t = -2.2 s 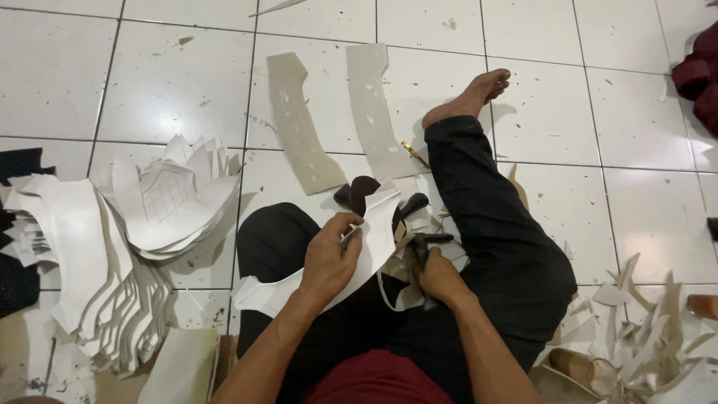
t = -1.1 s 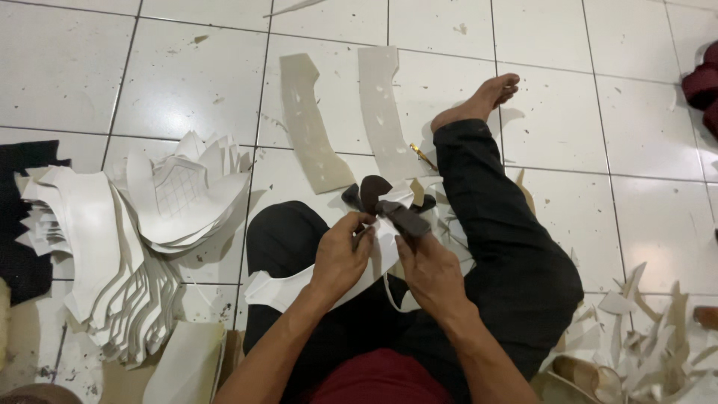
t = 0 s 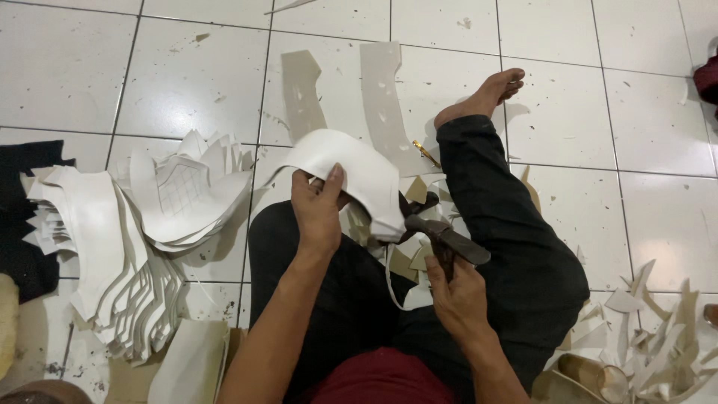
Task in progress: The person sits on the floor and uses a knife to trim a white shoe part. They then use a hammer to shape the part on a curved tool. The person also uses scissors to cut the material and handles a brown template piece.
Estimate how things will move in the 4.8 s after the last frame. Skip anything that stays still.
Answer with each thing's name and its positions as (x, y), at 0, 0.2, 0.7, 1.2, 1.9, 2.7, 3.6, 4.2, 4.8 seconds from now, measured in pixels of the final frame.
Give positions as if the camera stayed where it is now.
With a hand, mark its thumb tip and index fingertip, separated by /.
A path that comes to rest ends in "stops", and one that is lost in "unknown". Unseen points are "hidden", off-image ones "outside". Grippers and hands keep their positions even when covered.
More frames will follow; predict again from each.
cobbler's hammer: (447, 249) (445, 244) (401, 236) (441, 242) (474, 246) (437, 252) stops
curved white shoe piece: (342, 163) (340, 160) (336, 160) (330, 162) (325, 162) (421, 297) (414, 291) (105, 236) (109, 241)
left hand: (338, 170)/(323, 163) (341, 167)/(327, 167) (337, 171)/(322, 172) (329, 168)/(314, 169) (325, 169)/(313, 160) (411, 292)/(417, 282) (383, 293)/(349, 300) (112, 275)/(83, 273) (309, 159)/(306, 145)
right hand: (431, 262)/(435, 251) (425, 257)/(429, 251) (403, 251)/(408, 231) (425, 256)/(412, 239) (462, 239)/(456, 246) (456, 259)/(444, 245) (477, 256)/(465, 248) (471, 257)/(460, 256) (461, 249)/(452, 248)

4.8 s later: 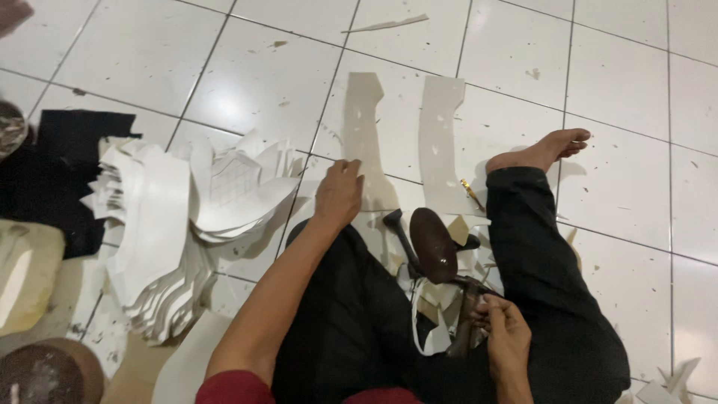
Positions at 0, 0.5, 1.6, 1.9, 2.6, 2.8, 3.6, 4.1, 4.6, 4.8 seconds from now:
white shoe piece with tan backing: (361, 140) (364, 137) (328, 292) (337, 284) (313, 303) (322, 293) (339, 302) (333, 300) (399, 297) (401, 292)
left hand: (359, 180)/(358, 166) (394, 176)/(378, 170) (285, 302)/(301, 280) (327, 279)/(322, 246) outside/(410, 401) (352, 308)/(349, 282) (337, 289)/(333, 292) (328, 286)/(331, 282) (392, 287)/(401, 266) (414, 275)/(406, 252)
right hand: (494, 302)/(484, 298) (488, 294)/(476, 293) (483, 304)/(472, 302) (443, 318)/(436, 312) (378, 290)/(355, 280) (378, 297)/(359, 287) (444, 261)/(444, 250) (457, 262)/(442, 254) (462, 307)/(471, 305) (475, 306)/(483, 304)

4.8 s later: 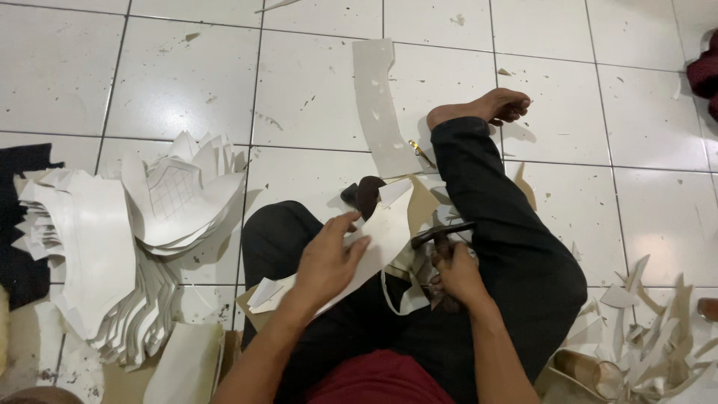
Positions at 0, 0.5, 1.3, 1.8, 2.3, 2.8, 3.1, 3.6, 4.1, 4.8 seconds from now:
cobbler's hammer: (442, 245) (458, 231) (419, 222) (421, 217) (404, 215) (409, 210) (406, 222) (413, 213) (415, 219) (408, 225)
white shoe piece with tan backing: (357, 256) (320, 272) (318, 268) (316, 267) (314, 268) (311, 268) (312, 269) (325, 264) (377, 252) (375, 251)
left hand: (365, 236)/(356, 216) (384, 223)/(374, 213) (381, 219)/(382, 209) (377, 220)/(384, 209) (382, 216)/(382, 210) (377, 225)/(375, 225) (375, 221)/(375, 225) (385, 213)/(386, 203) (391, 222)/(378, 224) (378, 225)/(369, 230)
right hand: (438, 255)/(448, 251) (444, 245)/(450, 236) (408, 238)/(416, 214) (410, 234)/(422, 219) (400, 229)/(408, 205) (404, 229)/(414, 212) (398, 236)/(407, 212) (407, 231)/(417, 215) (402, 234)/(415, 218) (403, 238)/(408, 240)

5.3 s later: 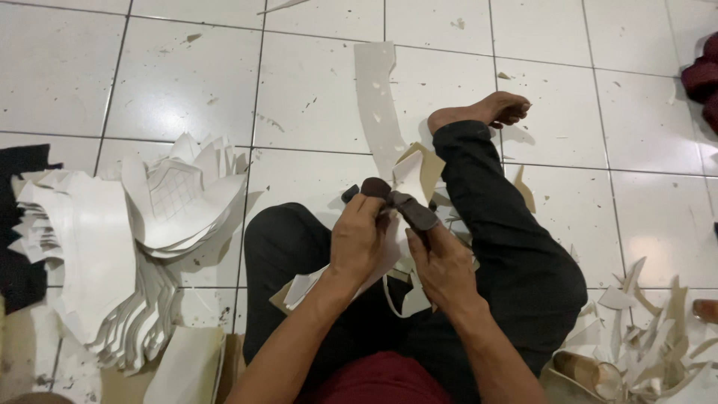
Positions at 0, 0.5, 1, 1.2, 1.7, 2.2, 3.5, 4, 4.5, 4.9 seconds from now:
cobbler's hammer: (415, 218) (405, 225) (423, 236) (422, 234) (428, 234) (424, 232) (406, 220) (414, 222) (409, 217) (428, 221)
left hand: (389, 214)/(384, 214) (383, 220)/(375, 225) (386, 205)/(380, 210) (384, 206)/(382, 209) (379, 215)/(386, 210) (374, 201)/(368, 202) (376, 219)/(378, 214) (375, 223)/(373, 224) (382, 213)/(381, 211) (384, 218)/(375, 223)
right hand: (404, 230)/(413, 221) (401, 242)/(405, 230) (409, 254)/(419, 237) (409, 252)/(417, 234) (414, 249)/(422, 231) (411, 249)/(420, 227) (402, 234)/(407, 219) (408, 237)/(413, 230) (403, 229)/(412, 223) (410, 230)/(421, 213)

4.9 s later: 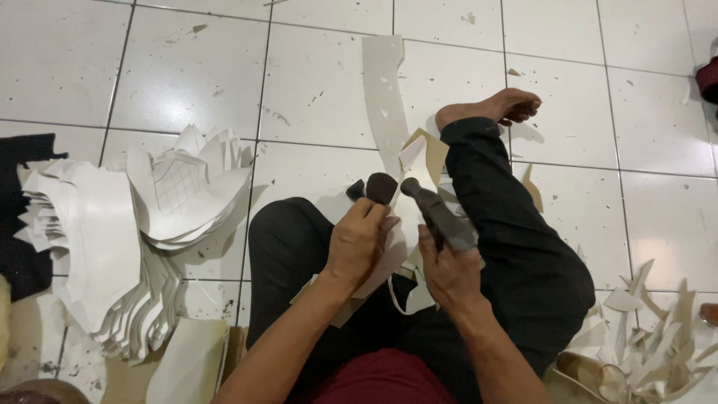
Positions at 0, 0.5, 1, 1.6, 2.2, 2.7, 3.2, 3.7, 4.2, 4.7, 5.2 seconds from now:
cobbler's hammer: (436, 220) (422, 218) (422, 229) (419, 207) (418, 209) (421, 218) (419, 204) (421, 213) (433, 210) (422, 207) (427, 198)
white shoe piece with tan backing: (393, 238) (394, 233) (394, 233) (395, 223) (394, 221) (393, 223) (395, 218) (394, 219) (399, 215) stops
left hand: (392, 216)/(383, 220) (386, 228)/(378, 224) (384, 225)/(377, 233) (387, 214)/(382, 209) (386, 222)/(376, 215) (386, 220)/(377, 226) (388, 208)/(381, 201) (391, 211)/(379, 215) (385, 217)/(377, 219) (387, 208)/(380, 214) (390, 211)/(380, 210)
right hand: (418, 228)/(429, 211) (412, 239)/(421, 230) (413, 243)/(421, 233) (408, 227)/(415, 220) (414, 230)/(417, 218) (407, 237)/(415, 232) (413, 220)/(419, 217) (406, 221)/(415, 233) (408, 220)/(418, 218) (406, 226)/(416, 226) (414, 218)/(423, 217)

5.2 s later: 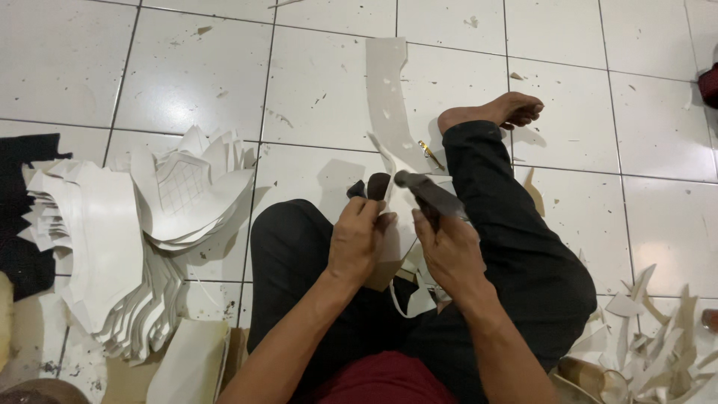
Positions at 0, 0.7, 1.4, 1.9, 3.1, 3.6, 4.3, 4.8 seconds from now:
cobbler's hammer: (431, 201) (420, 208) (430, 207) (421, 212) (422, 216) (423, 206) stops
white shoe piece with tan backing: (399, 213) (397, 214) (402, 208) (401, 199) (405, 191) (401, 187) (406, 183) (403, 181)
right hand: (417, 220)/(426, 219) (411, 230)/(421, 228) (414, 223)/(427, 232) (412, 226)/(421, 223) (410, 235)/(420, 238) (415, 223)/(427, 226) (410, 229)/(422, 234) (413, 220)/(424, 229)

